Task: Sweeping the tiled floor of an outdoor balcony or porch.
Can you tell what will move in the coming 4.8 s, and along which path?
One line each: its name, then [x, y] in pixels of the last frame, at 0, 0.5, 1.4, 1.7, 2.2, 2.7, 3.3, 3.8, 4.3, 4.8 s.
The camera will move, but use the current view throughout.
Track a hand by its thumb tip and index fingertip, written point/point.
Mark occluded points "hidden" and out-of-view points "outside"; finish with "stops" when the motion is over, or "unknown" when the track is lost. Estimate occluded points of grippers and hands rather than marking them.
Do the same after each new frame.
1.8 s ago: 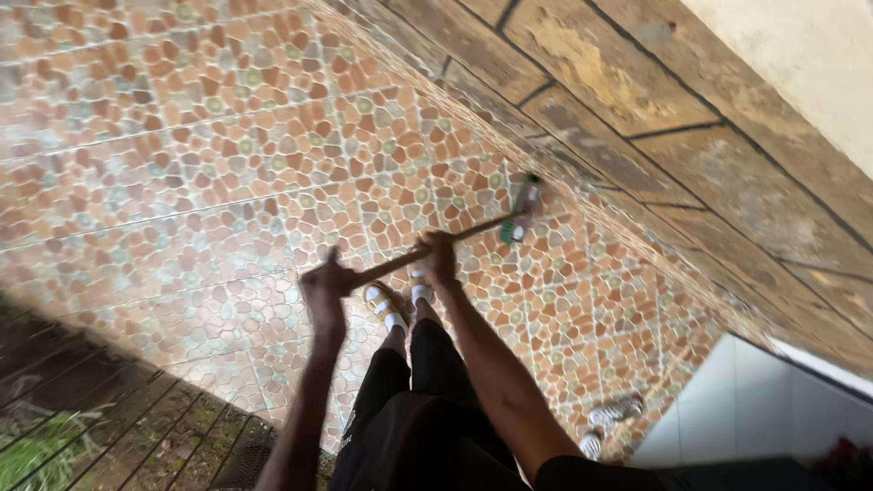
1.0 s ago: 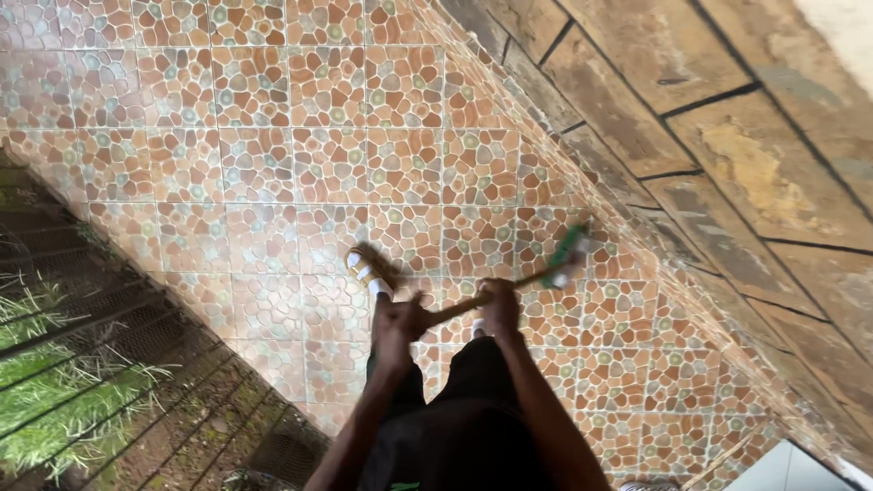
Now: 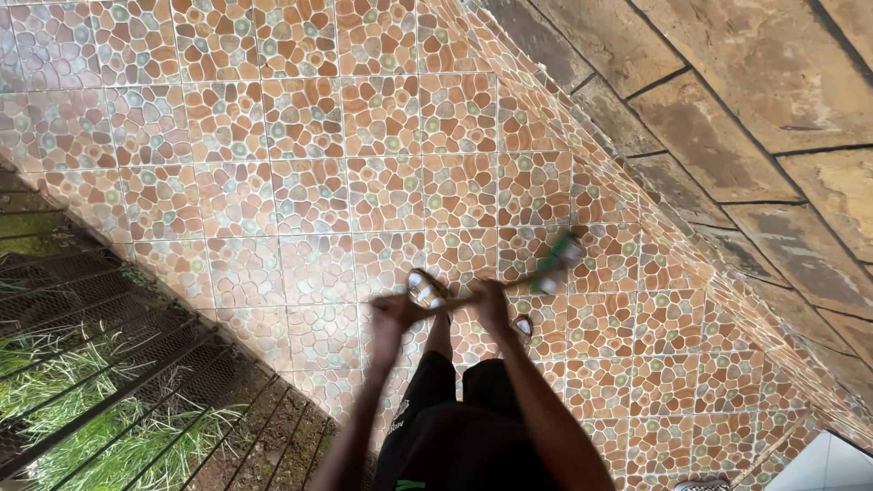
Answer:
green-bristled broom with wooden handle: [507, 284] [418, 268] [538, 270] [414, 198] [555, 286] [714, 360] [701, 254] [792, 318] [753, 262] [746, 278]
left hand: [411, 307]/[408, 306] [301, 258]/[312, 289] [436, 287]/[447, 304] [269, 220]/[281, 262] [430, 276]/[436, 302] [679, 347]/[654, 368] [709, 245]/[704, 301] [841, 282]/[820, 328] [724, 267]/[722, 330] [788, 272]/[764, 329]
right hand: [469, 293]/[470, 296] [378, 265]/[380, 273] [503, 276]/[506, 282] [368, 208]/[373, 218] [496, 279]/[497, 281] [647, 339]/[653, 350] [595, 240]/[600, 246] [723, 296]/[726, 301] [629, 242]/[642, 255] [664, 253]/[674, 265]

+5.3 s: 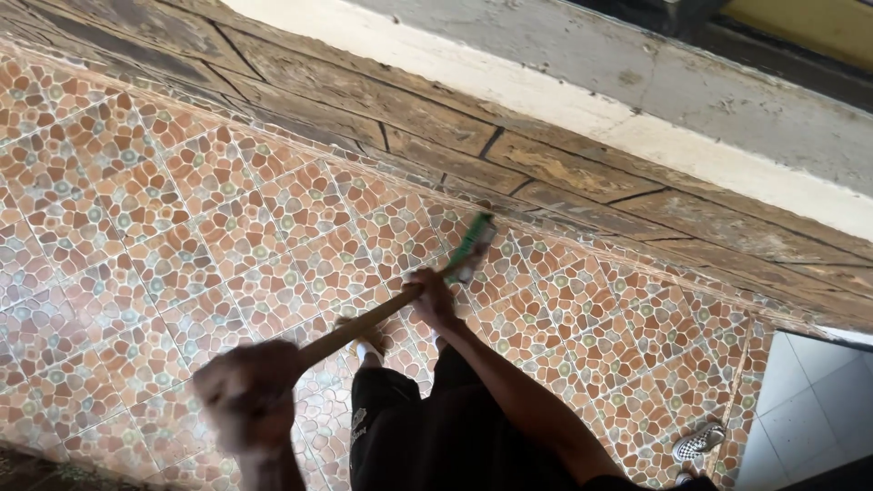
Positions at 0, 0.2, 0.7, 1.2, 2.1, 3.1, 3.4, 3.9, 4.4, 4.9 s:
green-bristled broom with wooden handle: [406, 297] [391, 269] [259, 278] [168, 236] [234, 264] [476, 284] [491, 260] [446, 288] [538, 286] [392, 271]
left hand: [250, 372]/[252, 407] [243, 276]/[251, 331] outside/[35, 361] outside [9, 234]/[55, 294] [473, 252]/[458, 309] [422, 232]/[429, 296] [304, 299]/[323, 354] [478, 271]/[479, 296] [258, 306]/[279, 332]
right hand: [403, 286]/[407, 288] [400, 261]/[406, 263] [302, 272]/[305, 270] [233, 234]/[241, 237] [287, 270]/[288, 272] [459, 281]/[457, 279] [481, 249]/[489, 260] [431, 298]/[440, 297] [495, 285]/[507, 291] [339, 290]/[356, 295]

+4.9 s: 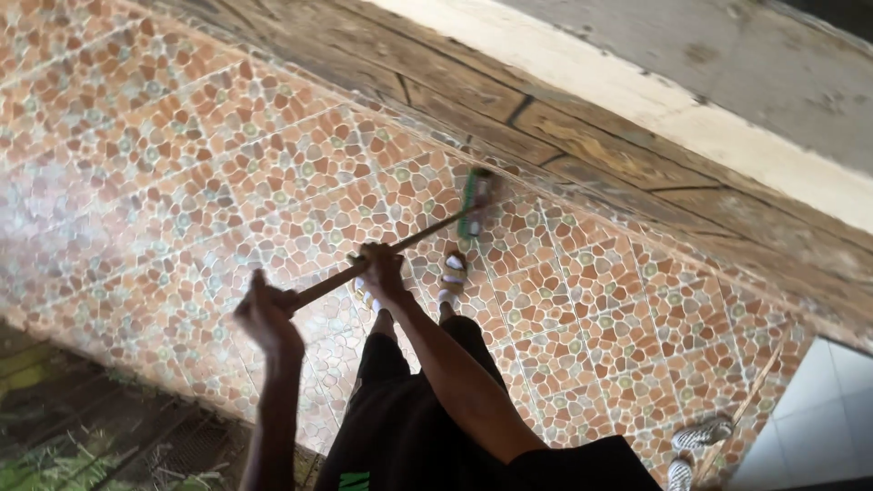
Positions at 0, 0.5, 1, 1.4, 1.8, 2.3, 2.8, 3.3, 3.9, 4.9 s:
green-bristled broom with wooden handle: [401, 245] [449, 257] [252, 214] [265, 209] [177, 197] [190, 201] [164, 177] [38, 146] outside outside
left hand: [257, 275]/[277, 303] [366, 266]/[373, 292] [101, 254]/[119, 271] [151, 226]/[163, 255] [23, 256]/[41, 279] [57, 250]/[74, 270] [31, 214]/[47, 226] outside outside outside
right hand: [348, 258]/[364, 264] [424, 262]/[428, 269] [237, 235]/[244, 241] [279, 230]/[281, 235] [201, 228]/[198, 226] [220, 231]/[224, 233] [199, 201]/[201, 208] [90, 186]/[92, 188] [14, 178]/[17, 183] outside

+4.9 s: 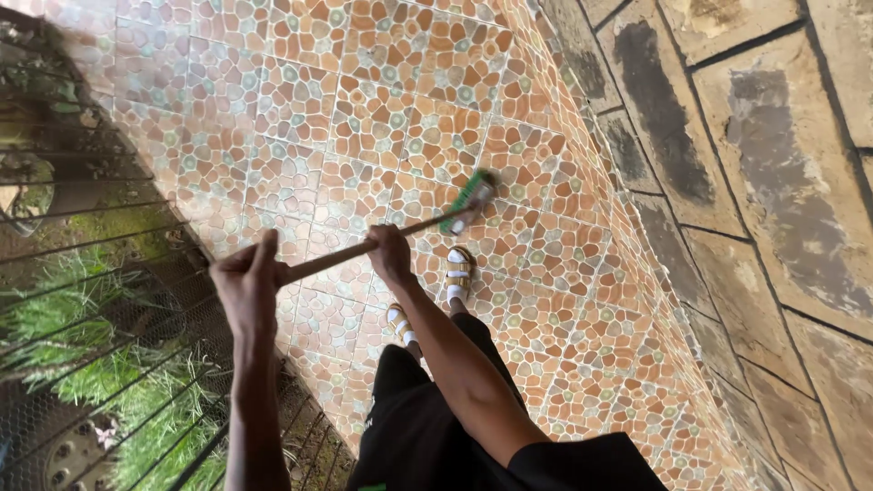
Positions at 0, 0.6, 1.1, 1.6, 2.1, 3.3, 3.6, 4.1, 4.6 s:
green-bristled broom with wooden handle: [406, 230] [532, 327] [274, 279] [385, 272] [231, 272] [187, 392] [330, 342] [248, 386] [287, 378]
left hand: [275, 235]/[277, 269] [444, 323]/[441, 343] [97, 313]/[103, 349] [283, 298]/[289, 321] [72, 358]/[87, 380] outside [224, 428]/[244, 420] [114, 480]/outside [188, 454]/[205, 449]
right hand: [371, 233]/[375, 245] [501, 326]/[508, 331] [266, 276]/[272, 286] [391, 273]/[394, 276] [233, 293]/[234, 292] [210, 396]/[200, 397] [345, 340]/[344, 343] [267, 386]/[249, 388] [302, 376]/[290, 369]

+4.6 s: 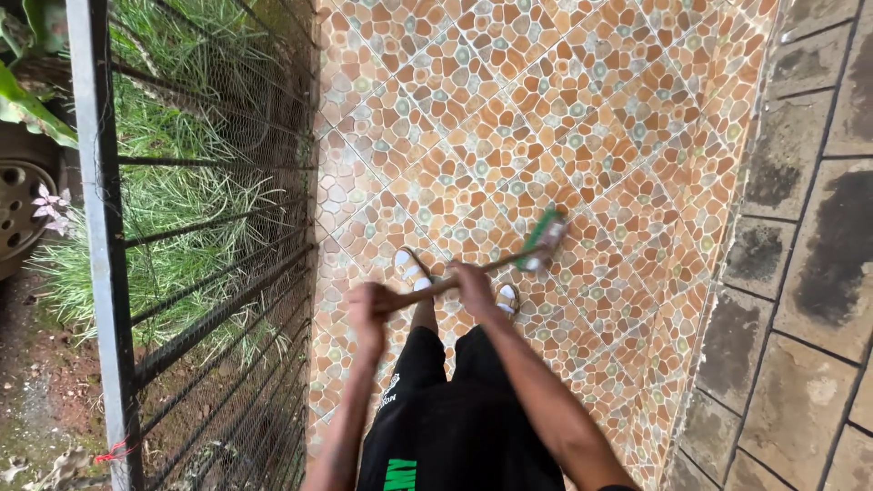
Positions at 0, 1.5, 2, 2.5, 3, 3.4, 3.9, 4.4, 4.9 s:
green-bristled broom with wooden handle: [486, 269] [536, 402] [432, 454] [431, 469] outside outside outside outside outside
left hand: [364, 286]/[382, 291] [446, 423]/[450, 432] outside outside outside outside outside outside outside
right hand: [457, 276]/[448, 263] [502, 400]/[494, 392] [392, 448]/[387, 446] [411, 458]/[400, 451] outside outside outside outside outside

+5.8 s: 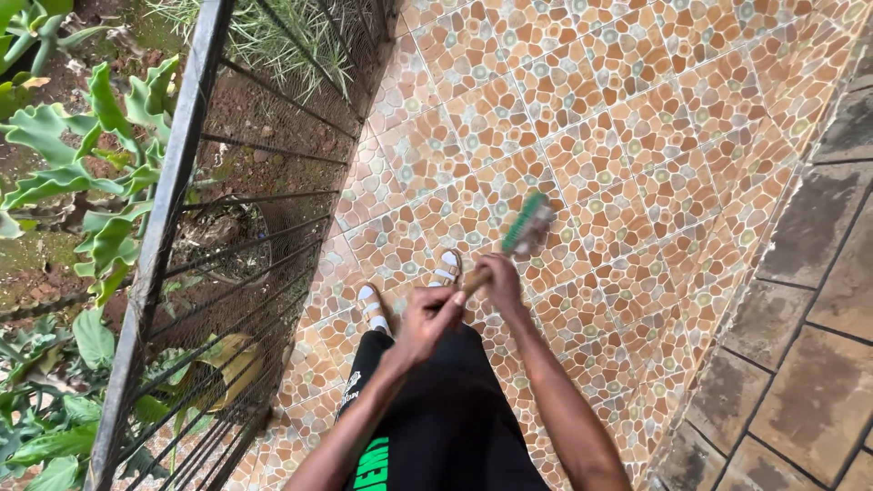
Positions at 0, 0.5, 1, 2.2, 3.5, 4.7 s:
green-bristled broom with wooden handle: [486, 273] [475, 234] [455, 217] [280, 310] [640, 480] [550, 466]
left hand: [461, 296]/[461, 318] [397, 236]/[403, 269] [476, 279]/[464, 310] [205, 340]/[219, 377] outside outside
right hand: [481, 271]/[476, 270] [441, 245]/[440, 242] [432, 238]/[431, 240] [290, 295]/[285, 299] [604, 459]/[602, 459] [515, 454]/[511, 451]

